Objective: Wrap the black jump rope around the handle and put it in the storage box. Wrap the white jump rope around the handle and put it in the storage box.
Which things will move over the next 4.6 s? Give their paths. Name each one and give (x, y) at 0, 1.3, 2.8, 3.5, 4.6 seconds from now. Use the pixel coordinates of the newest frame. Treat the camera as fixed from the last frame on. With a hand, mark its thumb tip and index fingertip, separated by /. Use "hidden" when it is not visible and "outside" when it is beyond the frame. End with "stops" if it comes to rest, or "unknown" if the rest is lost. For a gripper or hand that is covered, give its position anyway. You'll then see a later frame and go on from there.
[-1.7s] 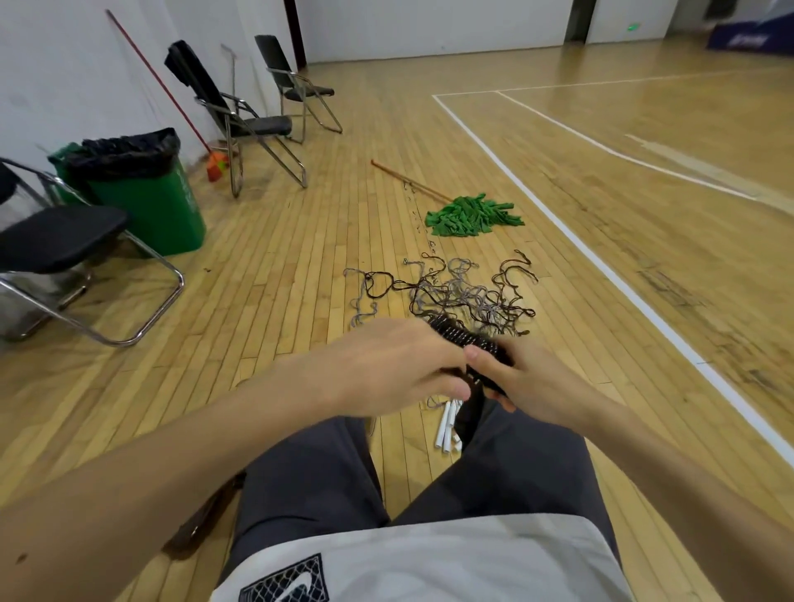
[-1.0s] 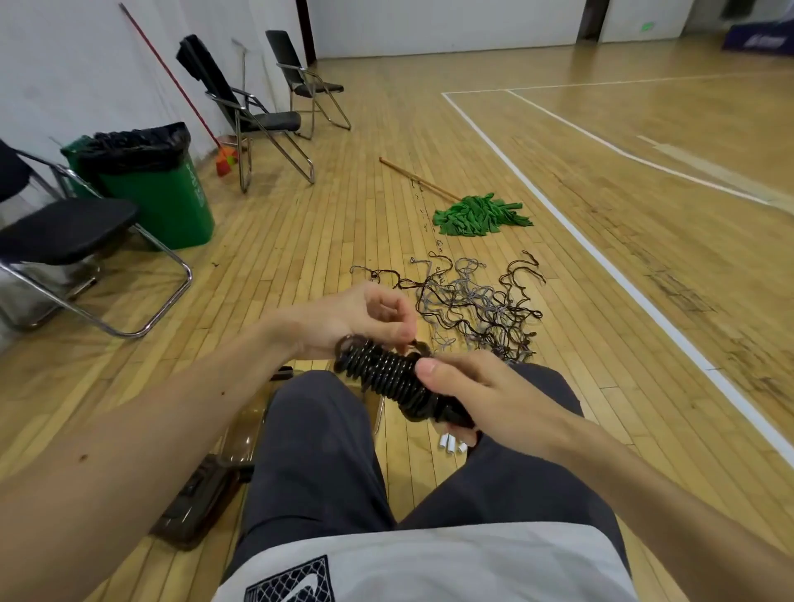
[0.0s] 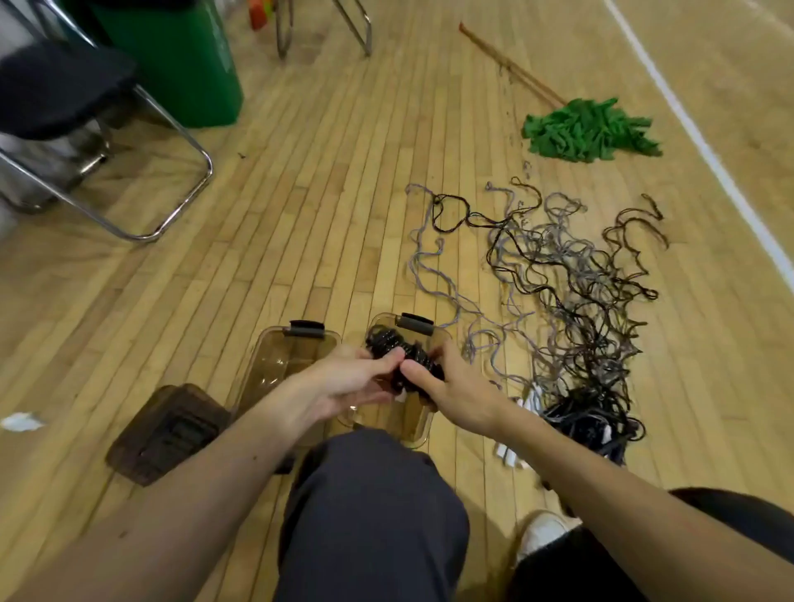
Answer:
black jump rope: (404, 360) (399, 380) hidden hidden hidden
white-handled jump rope with gray cord: hidden (512, 396) (538, 283) hidden hidden
left hand: (408, 353)/(394, 366) (446, 366)/(446, 359) (557, 277)/(554, 302) unknown
right hand: (402, 358)/(423, 358) (456, 366)/(452, 364) (532, 309)/(541, 290) unknown

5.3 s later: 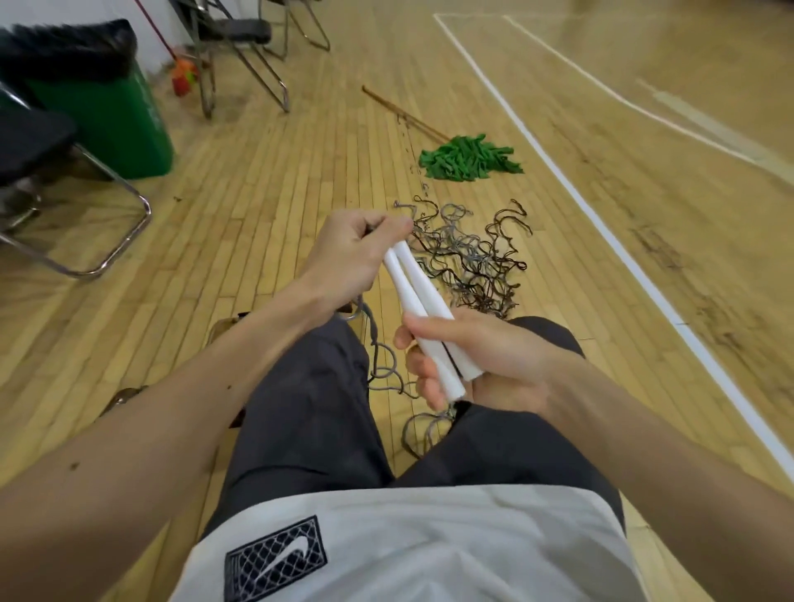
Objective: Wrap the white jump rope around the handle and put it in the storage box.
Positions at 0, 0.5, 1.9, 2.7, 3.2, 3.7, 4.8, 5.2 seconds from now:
white-handled jump rope with gray cord: (428, 317) (426, 282) (441, 386) (447, 317) (476, 293) (477, 323) (468, 386) (463, 374)
left hand: (410, 219)/(395, 259) (362, 195)/(426, 266) (457, 345)/(441, 351) (437, 303)/(471, 326) (459, 287)/(467, 327) (458, 350)/(450, 344) (506, 360)/(481, 361) (514, 320)/(490, 341)
right hand: (397, 315)/(397, 345) (423, 300)/(435, 340) (454, 423)/(495, 430) (453, 354)/(435, 308) (475, 325)/(459, 301) (471, 347)/(463, 336) (481, 419)/(489, 419) (487, 426)/(476, 421)

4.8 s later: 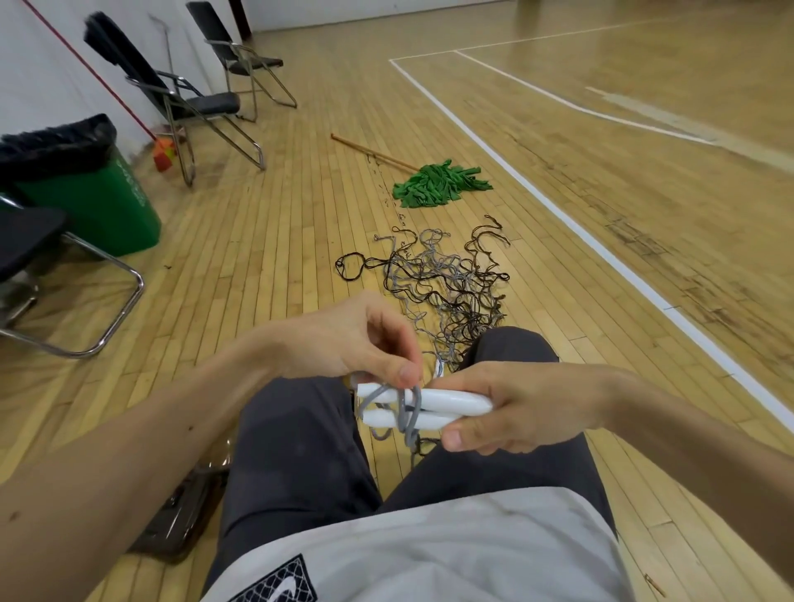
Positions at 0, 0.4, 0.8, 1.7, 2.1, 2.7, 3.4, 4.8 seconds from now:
white-handled jump rope with gray cord: (419, 407) (410, 397) (420, 354) (444, 329) (436, 357) (412, 394) (414, 337) (407, 388)
left hand: (431, 380)/(423, 383) (432, 343)/(422, 364) (417, 315)/(411, 350) (426, 366)/(423, 385) (423, 364)/(406, 373) (433, 361)/(422, 351) (420, 323)/(417, 351) (416, 381)/(393, 353)
right hand: (433, 437)/(443, 436) (434, 443)/(431, 439) (426, 392)/(441, 397) (437, 348)/(454, 362) (432, 377)/(450, 389) (421, 420)/(451, 423) (421, 386)/(426, 389) (420, 417)/(452, 419)

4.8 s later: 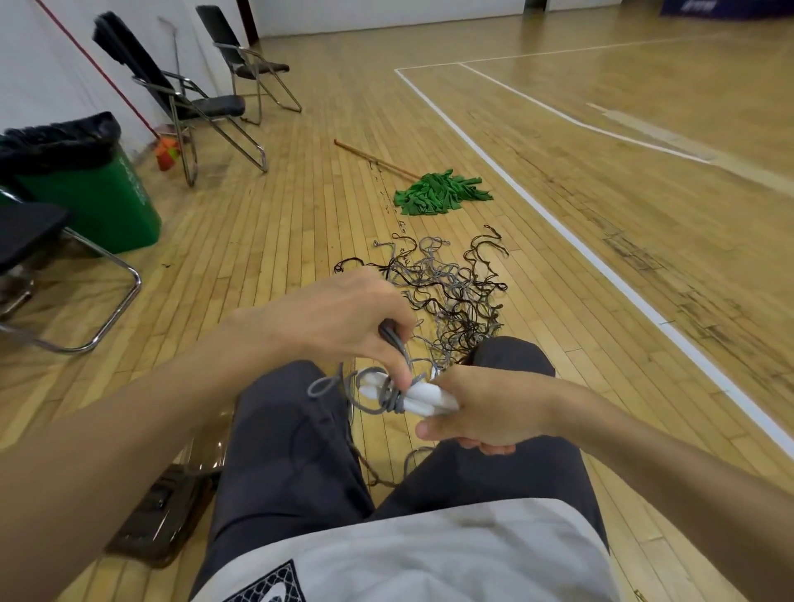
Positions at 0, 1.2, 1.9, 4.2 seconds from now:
white-handled jump rope with gray cord: (404, 395) (377, 382) (426, 333) (375, 369)
left hand: (414, 388)/(392, 360) (396, 343)/(402, 353) (412, 371)/(405, 409) (392, 356)/(395, 373)
right hand: (416, 425)/(448, 427) (384, 418)/(431, 429) (428, 361)/(466, 375) (383, 413)/(384, 422)

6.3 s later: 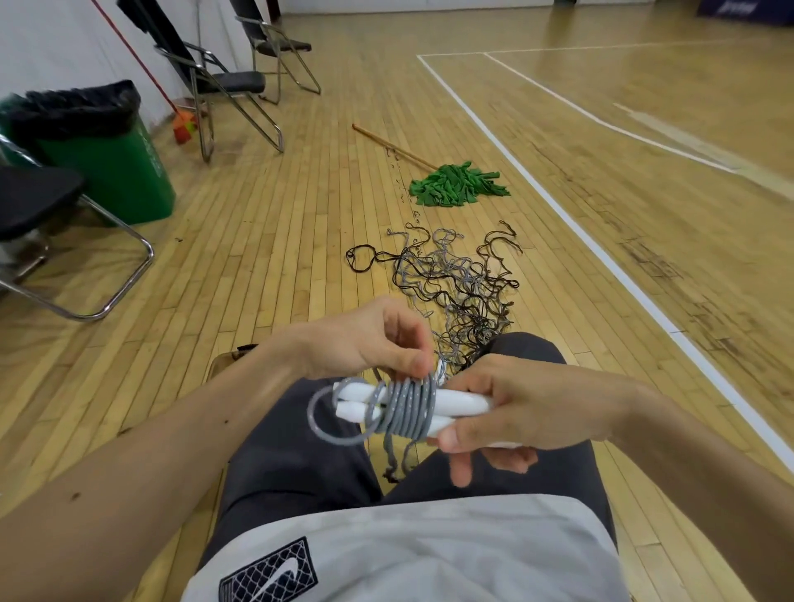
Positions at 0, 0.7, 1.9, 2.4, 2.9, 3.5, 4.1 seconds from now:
white-handled jump rope with gray cord: (409, 410) (400, 333) (433, 332) (419, 411) (399, 415) (428, 317) (430, 323)
left hand: (444, 365)/(436, 368) (397, 348)/(408, 352) (426, 364)/(397, 382) (465, 395)/(431, 376) (472, 353)/(457, 360) (417, 319)/(426, 366) (434, 360)/(445, 390)
right hand: (435, 436)/(450, 449) (411, 369)/(414, 374) (440, 348)/(460, 366) (441, 425)/(485, 437) (425, 434)/(469, 449) (437, 355)/(440, 373) (439, 354)/(448, 360)

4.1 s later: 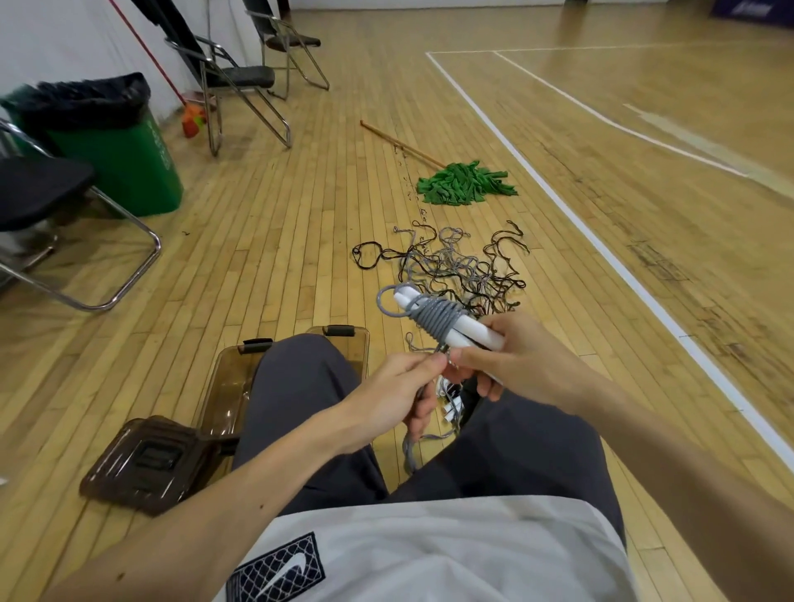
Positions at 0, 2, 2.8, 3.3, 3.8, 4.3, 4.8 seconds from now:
white-handled jump rope with gray cord: (442, 320) (410, 342) (461, 337) (435, 389) (420, 408) (415, 328) (432, 290)
left hand: (445, 357)/(455, 387) (428, 357)/(445, 370) (456, 401)/(432, 416) (464, 359)/(450, 365) (466, 356)/(438, 356) (421, 359)/(434, 346) (433, 318)/(455, 345)
right hand: (450, 352)/(459, 357) (428, 373)/(432, 385) (470, 359)/(491, 371) (452, 412)/(481, 418) (444, 437)/(470, 432) (433, 387)/(441, 379) (438, 341)/(447, 303)

